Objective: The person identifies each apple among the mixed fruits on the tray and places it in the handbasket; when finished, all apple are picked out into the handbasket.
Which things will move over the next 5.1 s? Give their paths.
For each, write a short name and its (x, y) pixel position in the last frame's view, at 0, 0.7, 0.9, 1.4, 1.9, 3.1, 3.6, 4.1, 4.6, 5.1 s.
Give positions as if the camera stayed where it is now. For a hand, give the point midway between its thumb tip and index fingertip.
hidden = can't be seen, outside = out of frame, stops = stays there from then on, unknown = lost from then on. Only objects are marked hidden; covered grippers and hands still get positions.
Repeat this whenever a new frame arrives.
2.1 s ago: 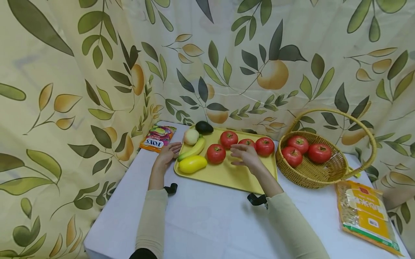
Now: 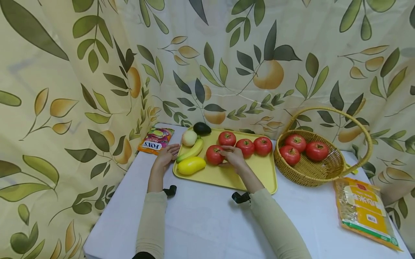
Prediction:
red apple: (215, 155) (222, 151) (225, 150) (233, 149) (244, 146) (275, 142) (292, 147) (305, 156) (303, 161) (300, 164)
right hand: (227, 149) (234, 145) (237, 144) (246, 142) (256, 139) (288, 136) (305, 141) (314, 150) (312, 154) (310, 158)

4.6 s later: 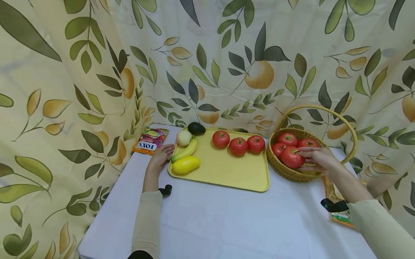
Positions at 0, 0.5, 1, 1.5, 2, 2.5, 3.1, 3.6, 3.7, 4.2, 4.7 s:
red apple: (292, 158) (291, 161) (287, 159) (284, 156) stops
right hand: (303, 151) (300, 155) (297, 154) (296, 152) (298, 150) (299, 141) (278, 136) (263, 135) (261, 135) (251, 136) (244, 142)

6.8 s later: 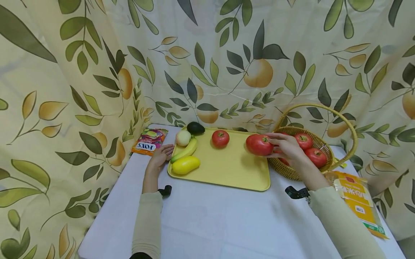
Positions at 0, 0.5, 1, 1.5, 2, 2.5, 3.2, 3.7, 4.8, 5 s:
red apple: (261, 145) (277, 146) (292, 147) (303, 151) (305, 156) (305, 161) stops
right hand: (274, 137) (289, 138) (303, 139) (314, 144) (316, 147) (317, 151) (317, 150) (304, 139) (261, 133) (261, 134)

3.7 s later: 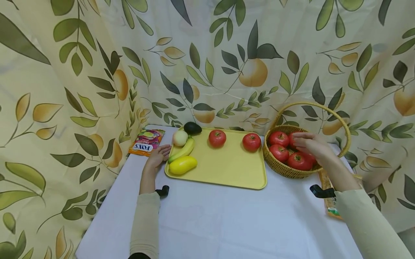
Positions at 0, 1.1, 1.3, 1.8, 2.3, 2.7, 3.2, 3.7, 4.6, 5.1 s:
red apple: (252, 142) (250, 143) (250, 143) (241, 149) (243, 150) (252, 141) (271, 136) (290, 131) (288, 128) (288, 127)
right hand: (299, 137) (257, 132) (257, 133) (249, 140) (252, 141) (261, 133) (280, 127) (301, 123) (301, 124) (296, 123)

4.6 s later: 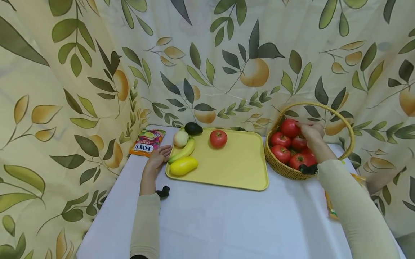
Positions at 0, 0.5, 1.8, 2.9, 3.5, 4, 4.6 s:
red apple: (218, 139) (218, 139) (218, 139) (218, 140) (229, 135) (244, 132) (264, 134)
right hand: (303, 124) (298, 123) (237, 128) (230, 132) (240, 129) (256, 124) (275, 125)

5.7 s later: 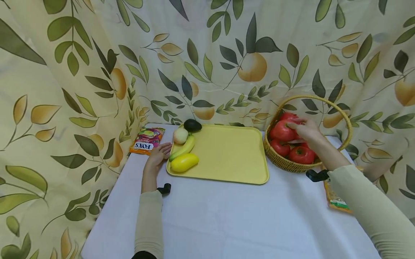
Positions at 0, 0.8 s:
red apple: (284, 131) (295, 136)
right hand: (296, 122) (306, 128)

